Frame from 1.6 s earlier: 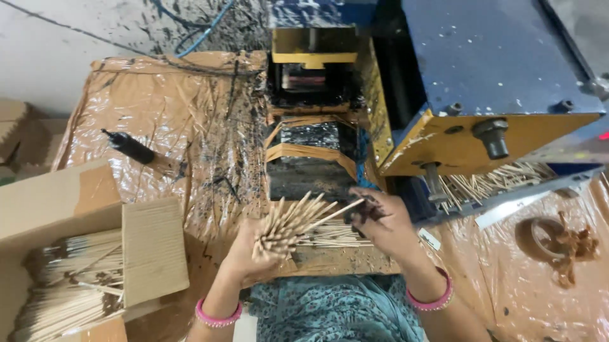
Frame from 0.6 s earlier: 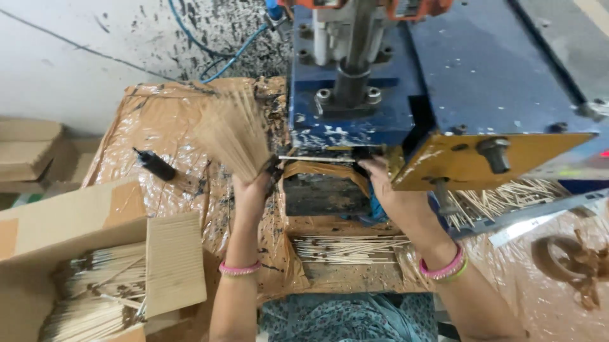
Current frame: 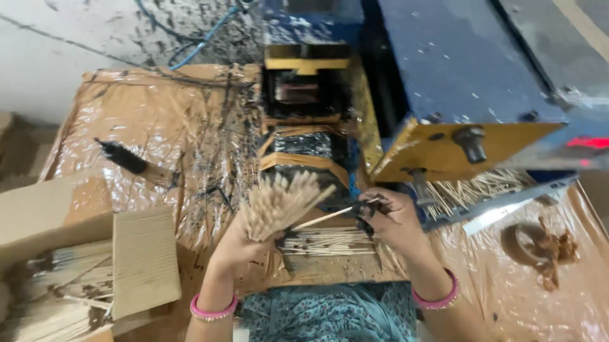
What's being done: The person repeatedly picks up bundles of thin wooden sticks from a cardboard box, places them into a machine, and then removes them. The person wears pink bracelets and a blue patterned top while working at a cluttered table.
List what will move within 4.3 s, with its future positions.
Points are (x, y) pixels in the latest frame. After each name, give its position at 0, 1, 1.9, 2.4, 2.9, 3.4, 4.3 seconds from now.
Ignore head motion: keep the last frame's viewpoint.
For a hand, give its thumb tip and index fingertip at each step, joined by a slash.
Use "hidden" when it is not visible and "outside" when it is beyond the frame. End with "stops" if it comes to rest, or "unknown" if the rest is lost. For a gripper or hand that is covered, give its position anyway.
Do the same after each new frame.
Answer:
bundle of thin wooden sticks: (278, 207) (210, 150) (216, 117) (215, 118) (223, 221) (208, 128) (198, 205)
thin wooden stick: (325, 218) (309, 155) hidden hidden hidden hidden hidden
thin wooden stick: hidden hidden hidden hidden (278, 204) (292, 157) hidden
left hand: (273, 237)/(276, 217) (242, 178)/(241, 171) (244, 157)/(244, 142) (248, 156)/(248, 144) (255, 236)/(255, 224) (241, 169)/(243, 152) (236, 218)/(231, 204)
right hand: (361, 211)/(359, 203) (372, 173)/(364, 160) (343, 152)/(329, 146) (350, 153)/(345, 145) (433, 210)/(437, 194) (349, 161)/(338, 152) (444, 194)/(444, 184)

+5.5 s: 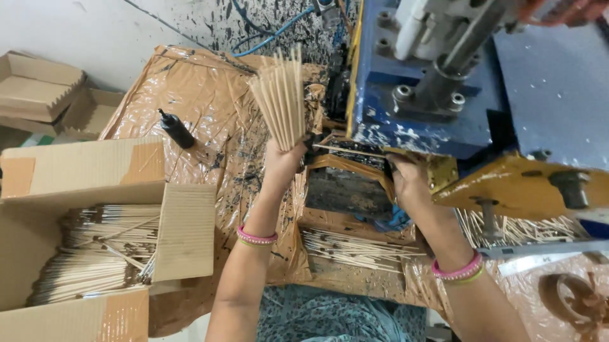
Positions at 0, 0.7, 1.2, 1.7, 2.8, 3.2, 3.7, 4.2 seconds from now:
bundle of thin wooden sticks: (281, 105) (308, 240) (274, 106) (269, 129) (282, 101) (271, 119) (321, 232) (279, 103)
thin wooden stick: hidden (380, 230) (347, 148) (367, 164) hidden hidden hidden hidden
thin wooden stick: hidden hidden hidden hidden (337, 143) (352, 154) hidden hidden
thin wooden stick: hidden hidden hidden hidden hidden hidden (378, 226) (346, 146)
left hand: (301, 147)/(305, 139) (301, 226)/(309, 227) (296, 146)/(296, 127) (289, 166)/(290, 151) (302, 144)/(305, 133) (291, 159)/(296, 151) (314, 240)/(314, 231) (296, 145)/(301, 137)
right hand: (396, 173)/(390, 158) (414, 238)/(417, 213) (398, 169)/(385, 156) (427, 194)/(423, 183) (399, 171)/(390, 158) (412, 181)/(406, 169) (428, 249)/(424, 232) (392, 167)/(380, 154)

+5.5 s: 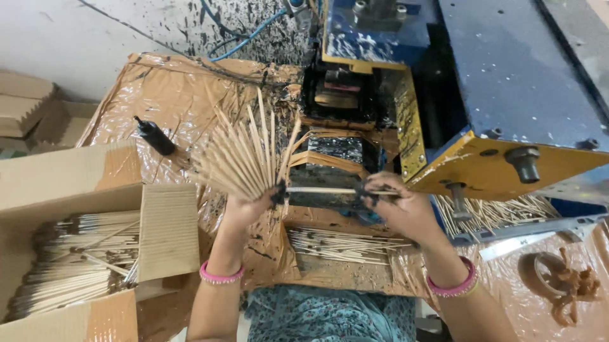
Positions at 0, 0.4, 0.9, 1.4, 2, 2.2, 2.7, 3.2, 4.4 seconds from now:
bundle of thin wooden sticks: (243, 160) (246, 111) (245, 198) (315, 228) (253, 106) (252, 105) (268, 217) (239, 110) (314, 219)
thin wooden stick: (328, 191) (305, 145) (377, 174) hidden hidden hidden hidden hidden hidden
thin wooden stick: hidden hidden hidden (357, 217) (307, 142) (329, 144) hidden hidden hidden
thin wooden stick: hidden hidden hidden hidden hidden hidden (319, 212) (316, 149) hidden
left hand: (272, 190)/(277, 182) (274, 151)/(274, 139) (256, 211)/(255, 197) (302, 247)/(296, 235) (280, 141)/(280, 130) (279, 147)/(281, 140) (283, 243)/(287, 232) (272, 156)/(272, 142) (306, 241)/(312, 225)
right hand: (371, 199)/(367, 184) (374, 176)/(365, 161) (427, 214)/(425, 204) (375, 222)/(371, 205) (377, 168)/(370, 154) (377, 162)/(368, 152) (426, 242)/(428, 225) (367, 163)/(353, 151) (378, 223)/(375, 206)

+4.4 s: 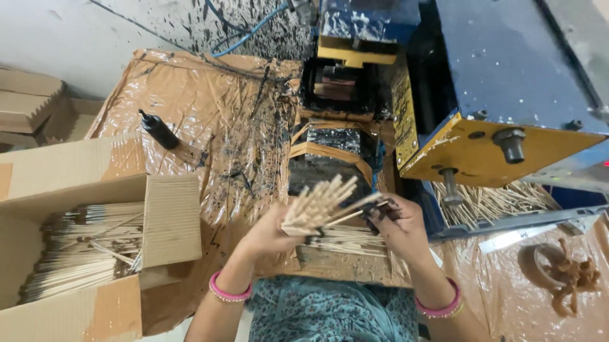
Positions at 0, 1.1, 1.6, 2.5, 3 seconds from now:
bundle of thin wooden sticks: (312, 207) (214, 168) (234, 108) (241, 110) (295, 218)
thin wooden stick: (350, 215) (318, 181) (315, 136) (318, 135) hidden
left hand: (304, 229)/(310, 213) (261, 182)/(257, 174) (268, 136)/(267, 128) (268, 141)/(268, 133) (287, 227)/(292, 216)
right hand: (374, 213)/(371, 196) (375, 196)/(368, 184) (364, 149)/(355, 139) (367, 174)/(365, 167) (361, 228)/(364, 208)

